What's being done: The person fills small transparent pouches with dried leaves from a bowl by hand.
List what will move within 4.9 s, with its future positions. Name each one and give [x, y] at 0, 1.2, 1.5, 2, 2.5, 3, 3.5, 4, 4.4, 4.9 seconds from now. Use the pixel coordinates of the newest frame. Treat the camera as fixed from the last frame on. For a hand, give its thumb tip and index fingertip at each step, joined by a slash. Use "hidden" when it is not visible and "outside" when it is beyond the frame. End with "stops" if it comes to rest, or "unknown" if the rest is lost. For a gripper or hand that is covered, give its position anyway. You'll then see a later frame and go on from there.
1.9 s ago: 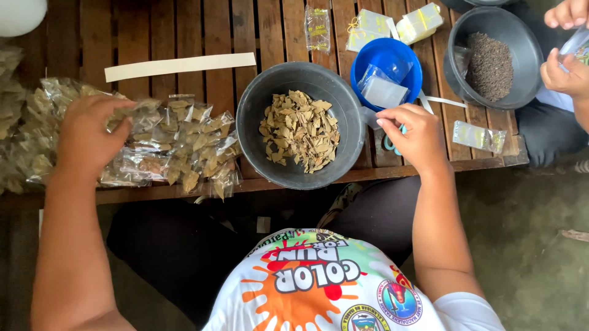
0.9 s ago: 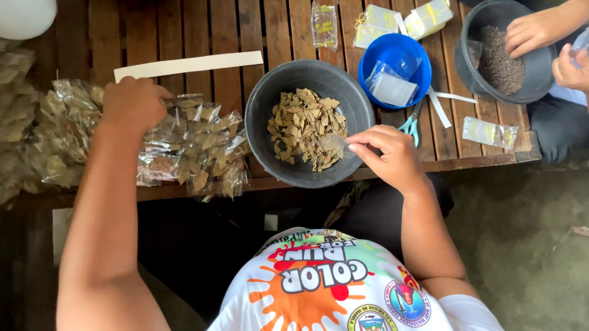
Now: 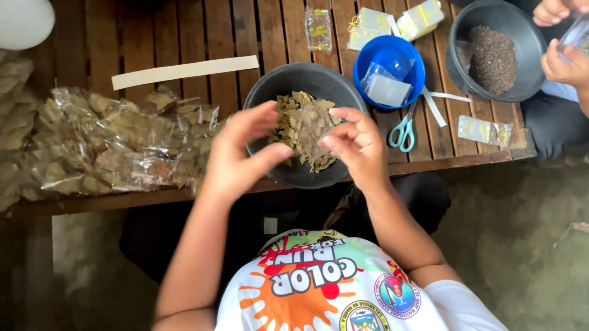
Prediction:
small transparent pouch: [315, 131] [322, 168] [321, 169] [326, 161] [322, 159] [313, 168] [313, 169] [316, 179] [311, 176] [307, 172]
left hand: [287, 149]/[275, 107] [323, 170]/[312, 173] [336, 173]/[317, 177] [323, 166]/[321, 162] [318, 166]/[307, 168] [319, 175]/[306, 173] [319, 176]/[303, 171] [326, 188]/[320, 171] [321, 186]/[315, 157] [312, 183]/[312, 154]
right hand: [325, 139]/[331, 113] [322, 167]/[322, 152] [329, 164]/[329, 152] [328, 158]/[329, 147] [323, 161]/[322, 152] [324, 169]/[322, 169] [324, 172]/[325, 173] [314, 200]/[306, 183] [324, 176]/[306, 170] [326, 177]/[311, 170]

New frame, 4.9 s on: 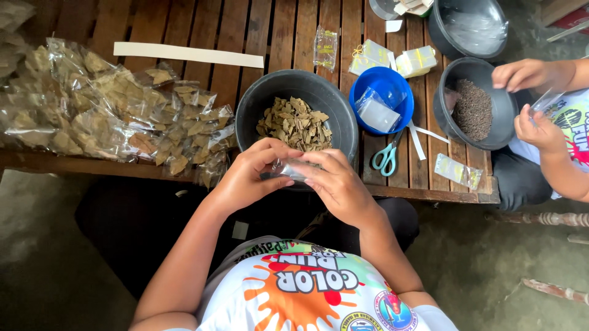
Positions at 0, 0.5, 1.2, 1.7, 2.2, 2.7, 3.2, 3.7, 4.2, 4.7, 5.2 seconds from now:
small transparent pouch: [289, 169] [288, 175] [271, 161] [263, 158] [278, 144] [289, 142] [285, 140] [285, 142] [285, 139] [273, 135] [270, 133]
small dried bay leaf: hidden hidden hidden hidden [326, 123] [316, 131] [308, 134] [303, 143] [289, 141] [275, 140] [271, 138]
left hand: [292, 182]/[297, 153] [294, 194]/[297, 160] [268, 172]/[269, 146] [264, 169]/[261, 141] [279, 155]/[272, 127] [287, 150]/[278, 122] [282, 147]/[273, 122] [279, 148]/[276, 124] [280, 146]/[274, 122] [275, 146]/[259, 116] [275, 147]/[257, 117]
right hand: [307, 178]/[293, 168] [306, 179]/[294, 170] [333, 128]/[330, 126] [319, 118]/[310, 104] [324, 125]/[323, 119] [314, 135]/[323, 128] [304, 140]/[314, 125] [310, 134]/[320, 135] [296, 139]/[306, 142] [317, 121]/[313, 115] [291, 159]/[282, 139]

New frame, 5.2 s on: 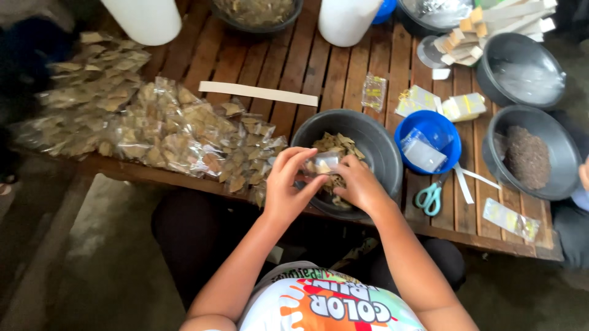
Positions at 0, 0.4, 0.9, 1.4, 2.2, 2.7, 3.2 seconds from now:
small transparent pouch: [323, 164] [315, 162] [310, 161] [309, 163] [318, 168] [318, 169] [326, 171]
small dried bay leaf: [323, 168] [314, 166] [309, 164] [310, 166] [320, 173] stops
left hand: [326, 176]/[313, 149] [315, 173]/[304, 147] [311, 170]/[299, 145] [311, 172]/[300, 147] [321, 179]/[312, 153] [320, 179]/[311, 154] [323, 181]/[317, 156]
right hand: [335, 190]/[328, 170] [360, 156]/[360, 134] [346, 199]/[342, 193] [356, 175]/[353, 171] [361, 171]/[360, 168] [349, 170]/[351, 167] [361, 167]/[359, 161]

